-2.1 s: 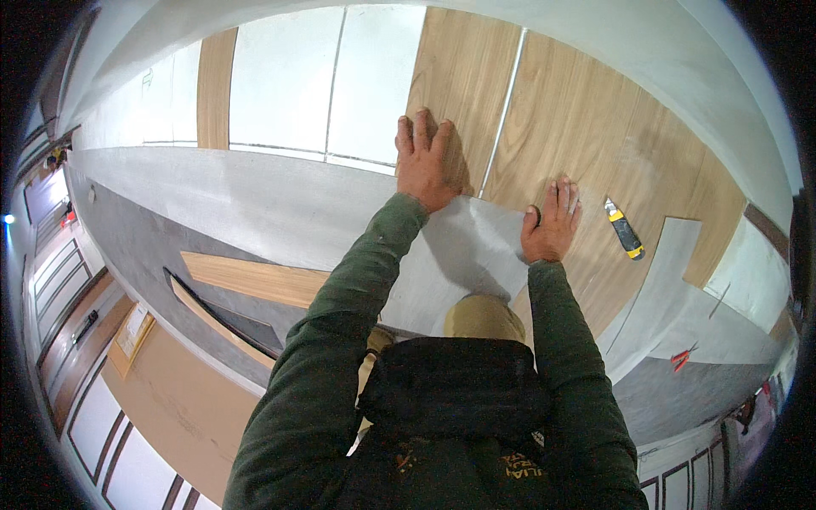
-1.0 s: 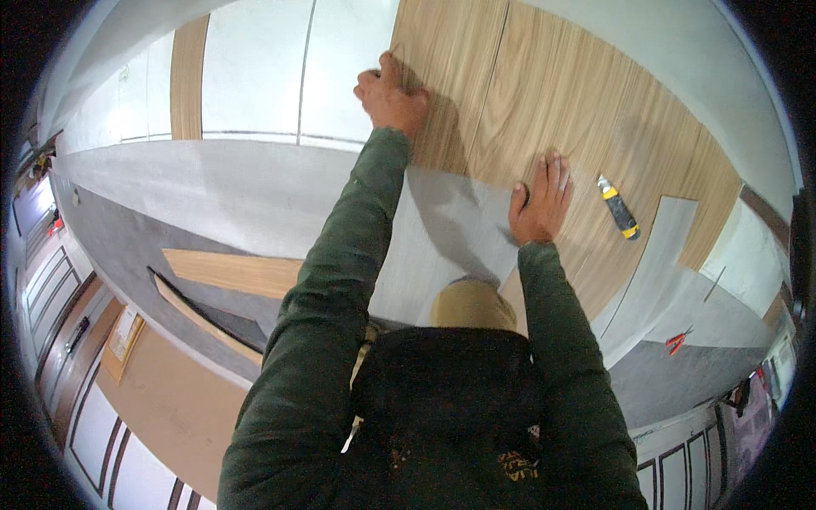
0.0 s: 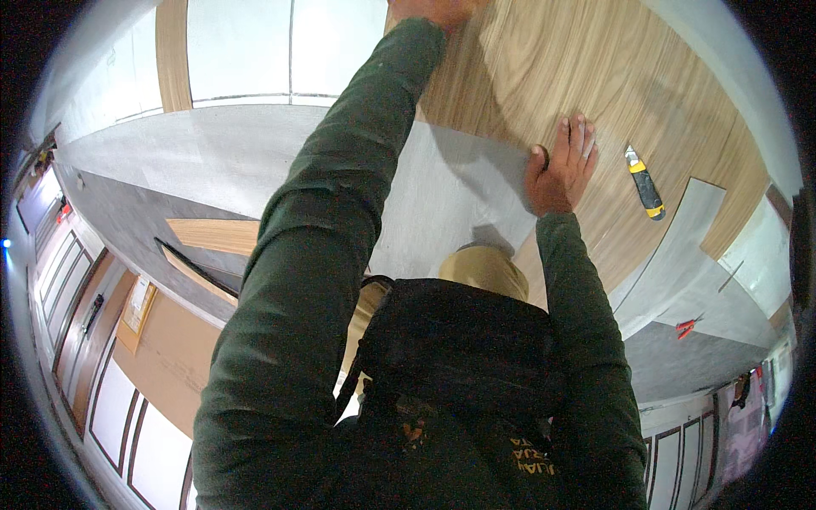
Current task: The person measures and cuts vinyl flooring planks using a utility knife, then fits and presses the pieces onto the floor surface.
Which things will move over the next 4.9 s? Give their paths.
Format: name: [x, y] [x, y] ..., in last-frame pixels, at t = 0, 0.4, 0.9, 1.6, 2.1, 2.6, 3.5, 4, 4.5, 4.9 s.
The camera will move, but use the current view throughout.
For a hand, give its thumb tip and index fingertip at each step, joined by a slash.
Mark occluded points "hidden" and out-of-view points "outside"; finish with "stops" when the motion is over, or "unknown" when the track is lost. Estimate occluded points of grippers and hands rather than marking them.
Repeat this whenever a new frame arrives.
short oak-look vinyl plank piece: [459, 54] [418, 25] stops
long oak-look vinyl plank: [232, 236] [232, 236] [232, 236] [232, 236] [232, 236] [256, 246] [230, 223] [230, 155] [222, 165] [256, 131]
left hand: outside [513, 47]/[488, 1] [517, 68]/[512, 33] [498, 139]/[497, 99] [367, 203]/[335, 192] [313, 218]/[324, 218] [318, 162]/[315, 155] [317, 82]/[321, 74] [320, 95]/[325, 88] [281, 180]/[227, 150]
right hand: [538, 143]/[565, 117] [541, 144]/[565, 117] [545, 143]/[564, 115] [540, 142]/[560, 114] [544, 139]/[562, 112] [546, 136]/[563, 109] [557, 129]/[576, 104] [555, 137]/[573, 109] [560, 136]/[578, 109] [562, 138]/[580, 110]

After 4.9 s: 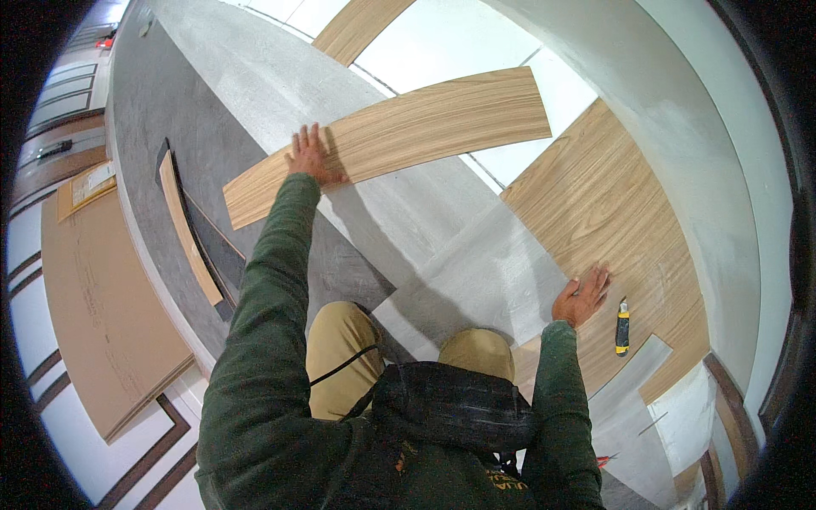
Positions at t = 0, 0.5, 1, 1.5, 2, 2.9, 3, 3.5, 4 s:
long oak-look vinyl plank: [383, 135] [398, 139] [429, 164] [454, 167] [468, 165] [464, 168] [463, 168] [446, 185] [460, 176]
left hand: [344, 187]/[320, 125] [335, 208]/[325, 142] [386, 241]/[361, 180] [410, 245]/[382, 188] [424, 254]/[392, 200] [425, 253]/[396, 197] [424, 255]/[394, 200] [428, 253]/[395, 201] [489, 186]/[450, 125]

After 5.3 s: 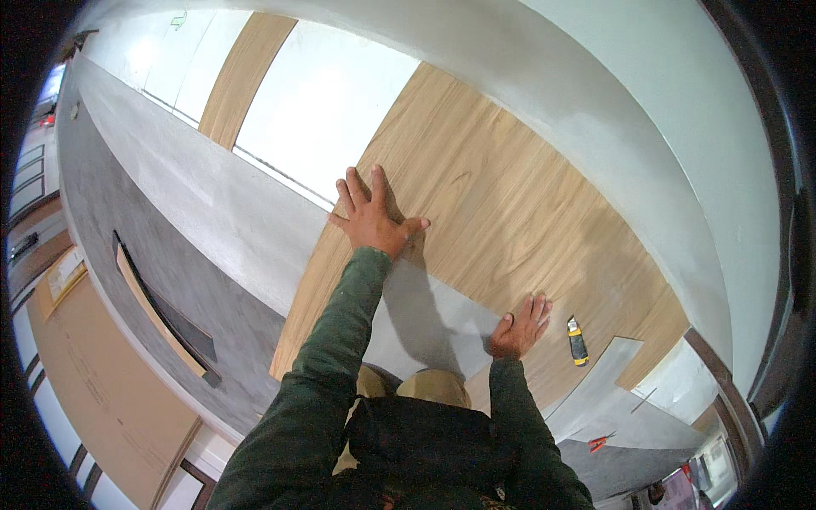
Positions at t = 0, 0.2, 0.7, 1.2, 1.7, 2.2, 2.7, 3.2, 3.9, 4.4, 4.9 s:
left hand: [427, 226]/[375, 167] [425, 226]/[374, 168] [425, 228]/[376, 169] [427, 226]/[377, 171] [431, 215]/[390, 177] [417, 238]/[394, 197] [410, 248]/[385, 203] stops

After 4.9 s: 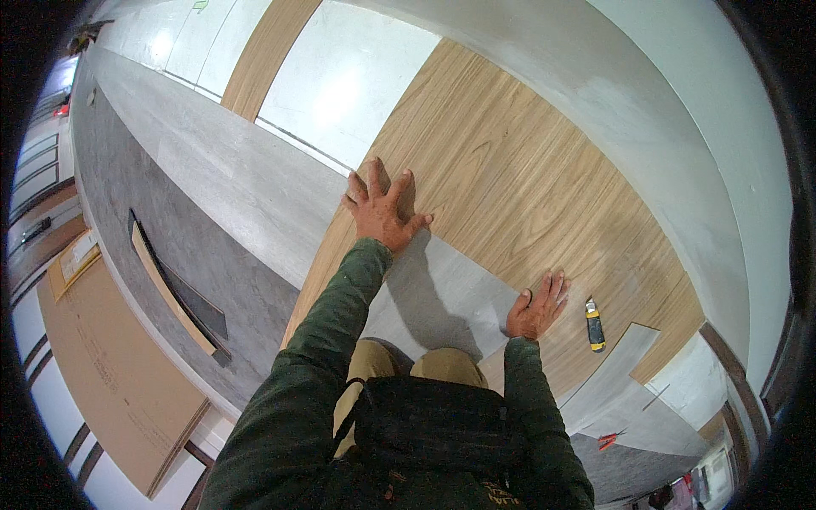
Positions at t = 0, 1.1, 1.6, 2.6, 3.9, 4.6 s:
light grey vinyl plank: [604, 380] [604, 380] [604, 380] [604, 380] [604, 380] [587, 391]
left hand: [430, 220]/[407, 175] [426, 221]/[405, 177] [427, 225]/[405, 179] [429, 226]/[411, 177] [421, 230]/[373, 179] [395, 219]/[348, 170]
right hand: [529, 289]/[549, 273] [527, 292]/[547, 275] [527, 295]/[547, 277] [529, 292]/[548, 276] [534, 283]/[555, 265] [593, 374]/[616, 380]

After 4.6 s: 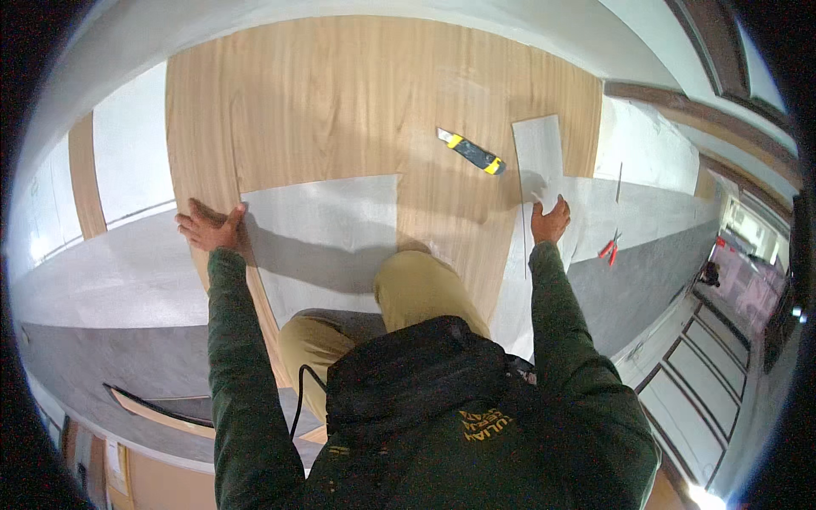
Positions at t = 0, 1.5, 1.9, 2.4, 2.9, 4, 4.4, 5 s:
light grey vinyl plank: [535, 223] [408, 175] [399, 178] [391, 185] [353, 178] [253, 231] [234, 234] [230, 238]
left hand: [242, 206]/[185, 200] [233, 163]/[182, 169] [237, 164]/[180, 166] [238, 161]/[185, 164] [237, 163]/[209, 164] [184, 266]/[192, 265] [176, 264]/[180, 268] [183, 222]/[159, 237]
right hand: [527, 203]/[555, 194] [465, 178]/[476, 176] [460, 176]/[467, 173] [452, 181]/[457, 174] [410, 165]/[422, 161] [351, 206]/[370, 189] [342, 200]/[358, 190] [348, 201]/[363, 193]

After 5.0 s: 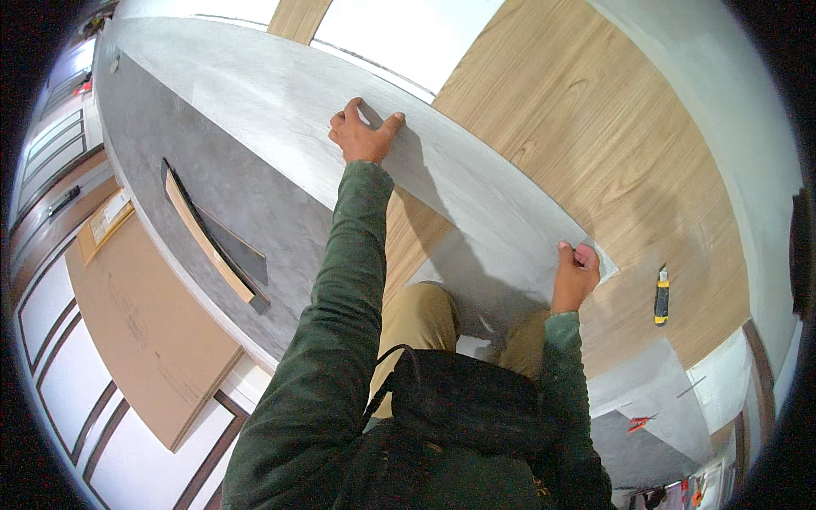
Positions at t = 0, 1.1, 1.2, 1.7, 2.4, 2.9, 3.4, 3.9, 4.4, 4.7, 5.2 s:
light grey vinyl plank: [446, 178] [441, 173] [441, 171] [440, 168] [444, 167] [445, 170] [446, 169] [447, 170] [444, 168] [439, 162] [446, 168]
left hand: [404, 117]/[358, 104] [369, 80]/[323, 92] [369, 80]/[322, 93] [370, 79]/[318, 96] [374, 80]/[324, 96] [373, 83]/[327, 95] [377, 81]/[334, 96] [372, 82]/[335, 95] [370, 81]/[334, 95] [368, 79]/[335, 88] [437, 112]/[391, 100]
right hand: [564, 244]/[577, 248] [552, 227]/[552, 231] [553, 224]/[553, 230] [552, 223]/[552, 230] [554, 225]/[554, 232] [555, 225]/[554, 233] [555, 226]/[554, 234] [555, 227]/[555, 234] [553, 225]/[553, 234] [554, 225]/[553, 232] [550, 222]/[549, 229]

